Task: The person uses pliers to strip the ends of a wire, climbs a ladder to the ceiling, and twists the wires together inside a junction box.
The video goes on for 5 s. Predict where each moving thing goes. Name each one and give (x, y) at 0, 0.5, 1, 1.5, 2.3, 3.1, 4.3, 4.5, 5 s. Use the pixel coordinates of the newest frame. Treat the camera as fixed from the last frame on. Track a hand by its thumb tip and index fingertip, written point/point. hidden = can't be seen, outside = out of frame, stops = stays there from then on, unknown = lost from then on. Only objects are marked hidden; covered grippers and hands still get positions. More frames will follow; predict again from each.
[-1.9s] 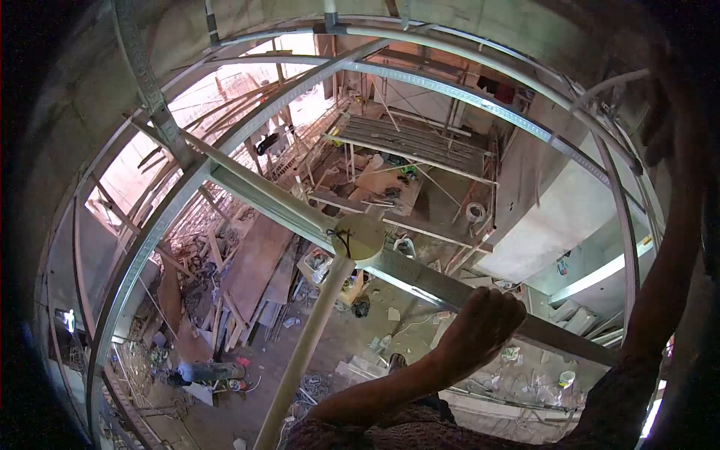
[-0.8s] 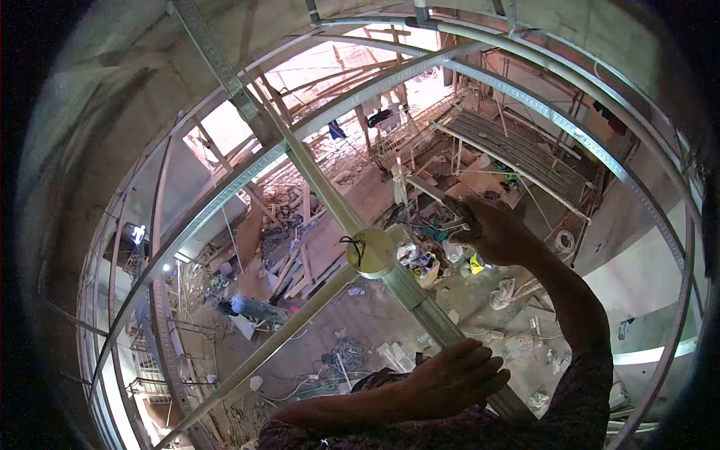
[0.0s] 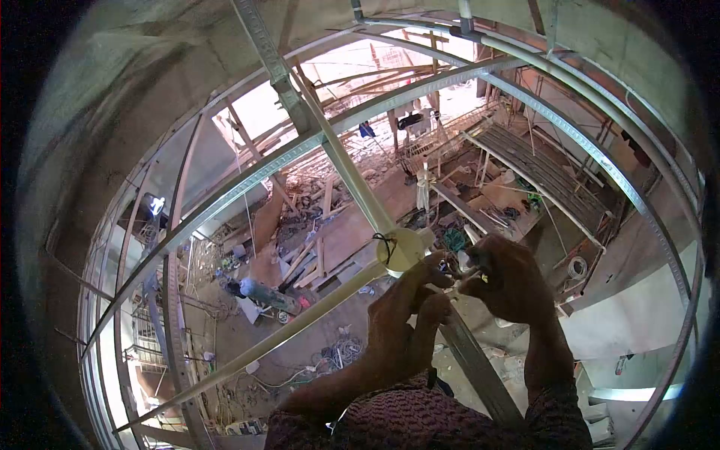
dark metal pliers: (470, 259) (482, 275) (499, 257) (510, 226) (488, 195) (465, 213) (454, 231) stops
white electrical cable: (464, 276) (510, 230) (470, 277) (473, 264) (536, 171) (535, 178) (434, 233) (436, 240) (436, 233)
thin black wires: (385, 245) (385, 245) (385, 245) (385, 245) (385, 245) (385, 245) (387, 244) (390, 244) (403, 245)
left hand: (442, 295)/(436, 260) (427, 273)/(432, 261) (448, 290)/(452, 276) (451, 290)/(457, 277) (381, 265)/(374, 251) (386, 267)/(370, 243) (383, 254)/(380, 244) (383, 242)/(382, 238) (393, 237)/(391, 231)
right hand: (458, 291)/(470, 256) (455, 289)/(480, 270) (460, 283)/(480, 265) (471, 256)/(494, 233) (467, 216)/(489, 190) (446, 230)/(468, 206) (439, 240)/(438, 236) (440, 248)/(435, 236) (439, 247)/(439, 236)

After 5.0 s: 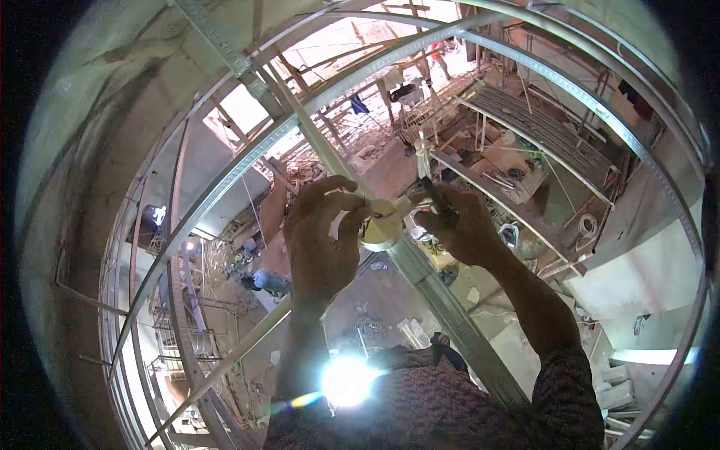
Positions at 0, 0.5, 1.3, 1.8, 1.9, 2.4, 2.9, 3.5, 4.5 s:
dark metal pliers: (436, 199) (377, 203) (376, 205) (366, 207) (363, 207) (381, 232) (396, 238) (391, 198) (387, 198)
white electrical cable: (414, 199) (417, 219) (423, 261) (423, 261) (423, 261) hidden hidden (422, 258) (420, 258)
thin black wires: (376, 215) (354, 211) (356, 221) (355, 222) (356, 225) (354, 221) (352, 217) (358, 219) (358, 220)
left hand: (362, 208)/(360, 203) (359, 218)/(352, 214) (350, 233)/(343, 230) (347, 225)/(347, 225) (348, 224)/(346, 225) (345, 223)/(343, 218) (355, 232)/(353, 229) (362, 242)/(362, 236) (362, 247)/(361, 245)
right hand: (419, 213)/(419, 202) (375, 220)/(374, 201) (378, 218)/(358, 197) (365, 224)/(356, 197) (362, 226)/(351, 199) (383, 242)/(361, 222) (383, 248)/(368, 221) (368, 230)/(371, 186) (369, 223)/(383, 195)

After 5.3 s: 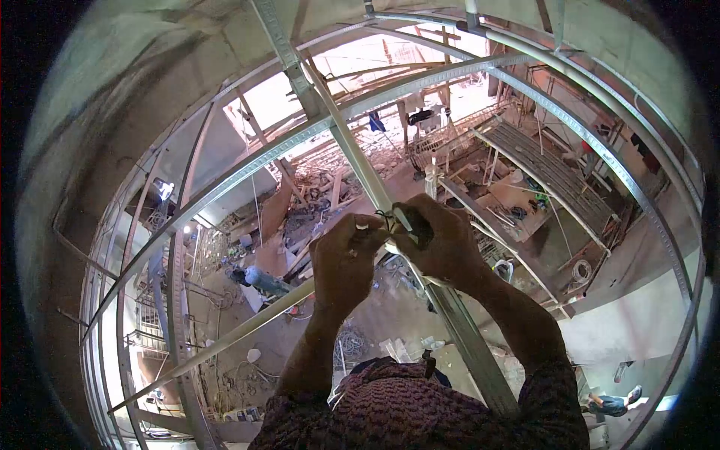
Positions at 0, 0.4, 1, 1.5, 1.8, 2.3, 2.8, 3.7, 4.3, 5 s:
dark metal pliers: (412, 223) (423, 205) (418, 212) (417, 199) (426, 191) (430, 193) (436, 203) (425, 203) (428, 199) (432, 192)
white electrical cable: (425, 277) (432, 271) (441, 262) (444, 257) (441, 240) (439, 236) (436, 235) (429, 242) (437, 243) (440, 238)
thin black wires: (385, 218) (392, 223) (384, 217) (393, 225) (395, 225) (398, 221) stops
left hand: (380, 232)/(376, 227) (385, 226)/(377, 215) (384, 223)/(372, 206) (385, 226)/(387, 217) (382, 227)/(393, 215) (398, 216)/(392, 215) (396, 215)/(391, 214) (395, 222)/(398, 219) (399, 220)/(396, 218) (401, 217)/(400, 217)
right hand: (393, 235)/(400, 210) (409, 219)/(411, 195) (393, 221)/(402, 205) (399, 211)/(406, 204) (409, 205)/(412, 206) (403, 207)/(409, 204) (414, 220)/(415, 213) (400, 217)/(406, 212) (402, 212)/(406, 211) (407, 205)/(409, 205)

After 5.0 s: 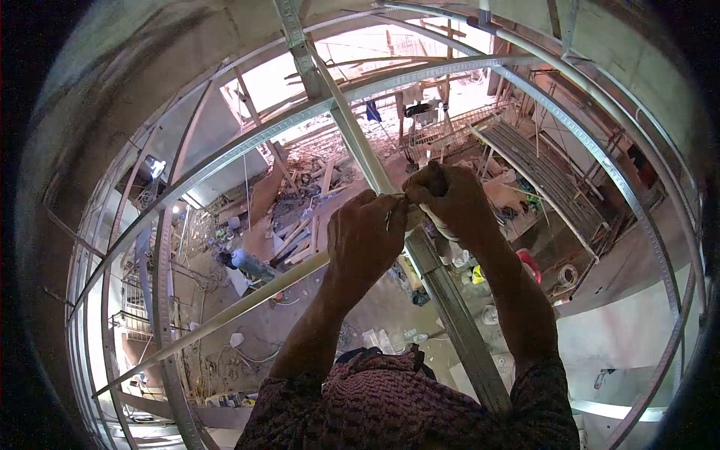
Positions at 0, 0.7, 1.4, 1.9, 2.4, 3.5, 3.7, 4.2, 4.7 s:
white electrical cable: (440, 227) (437, 227) (438, 221) (440, 211) (440, 218) (434, 228) (433, 230) (432, 217) (430, 221)

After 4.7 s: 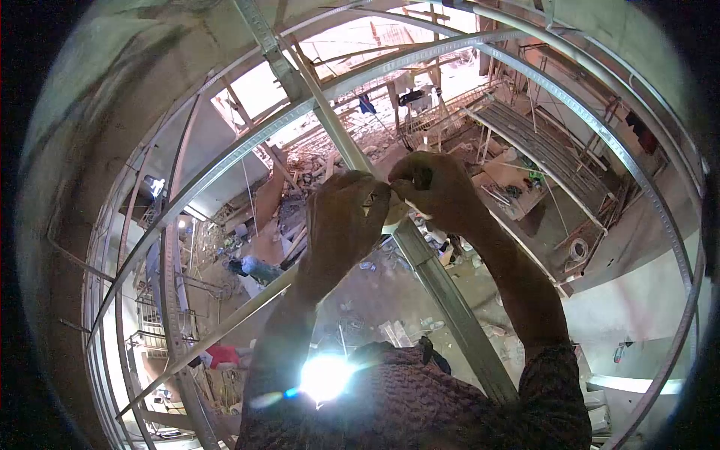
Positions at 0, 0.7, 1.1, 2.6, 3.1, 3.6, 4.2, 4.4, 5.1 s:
dark metal pliers: (419, 175) (420, 181) (422, 171) (518, 177) (452, 155) (436, 164) (430, 161) (433, 164) (429, 168)
white electrical cable: (419, 211) (418, 221) (418, 207) (457, 186) stops
left hand: (385, 190)/(380, 187) (380, 195)/(384, 189) (387, 196)/(387, 190) (383, 202)/(384, 183) (387, 205)/(387, 189) (382, 206)/(385, 185) (384, 208)/(387, 182) (382, 207)/(386, 181) (385, 200)/(383, 184)
right hand: (396, 186)/(396, 181) (397, 183)/(399, 178) (397, 182)/(398, 178) (481, 198)/(486, 181) (458, 163)/(448, 143) (467, 157)/(442, 124) (463, 148)/(442, 118) (472, 151)/(446, 125) (459, 157)/(463, 145)

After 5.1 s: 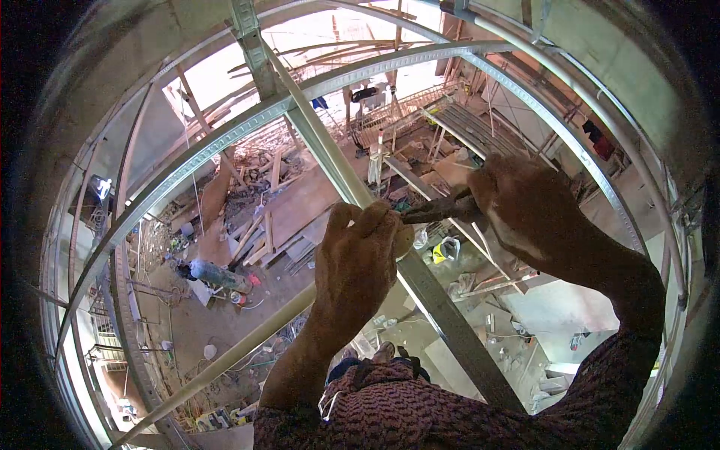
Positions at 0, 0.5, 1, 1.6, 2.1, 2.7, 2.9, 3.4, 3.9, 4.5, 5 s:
dark metal pliers: (452, 207) (463, 186) (440, 186) (456, 214) (464, 198) (438, 192) (435, 193) (442, 191) (459, 213) (454, 194) (449, 194)
right hand: (488, 199)/(493, 186) (503, 190)/(487, 167) (470, 177)/(458, 143) (482, 228)/(480, 212) (494, 214)/(473, 199) (458, 183)/(456, 157) (450, 188)/(457, 157) (456, 175)/(462, 160) (478, 244)/(471, 226) (488, 193)/(478, 170) (483, 186)/(479, 153)

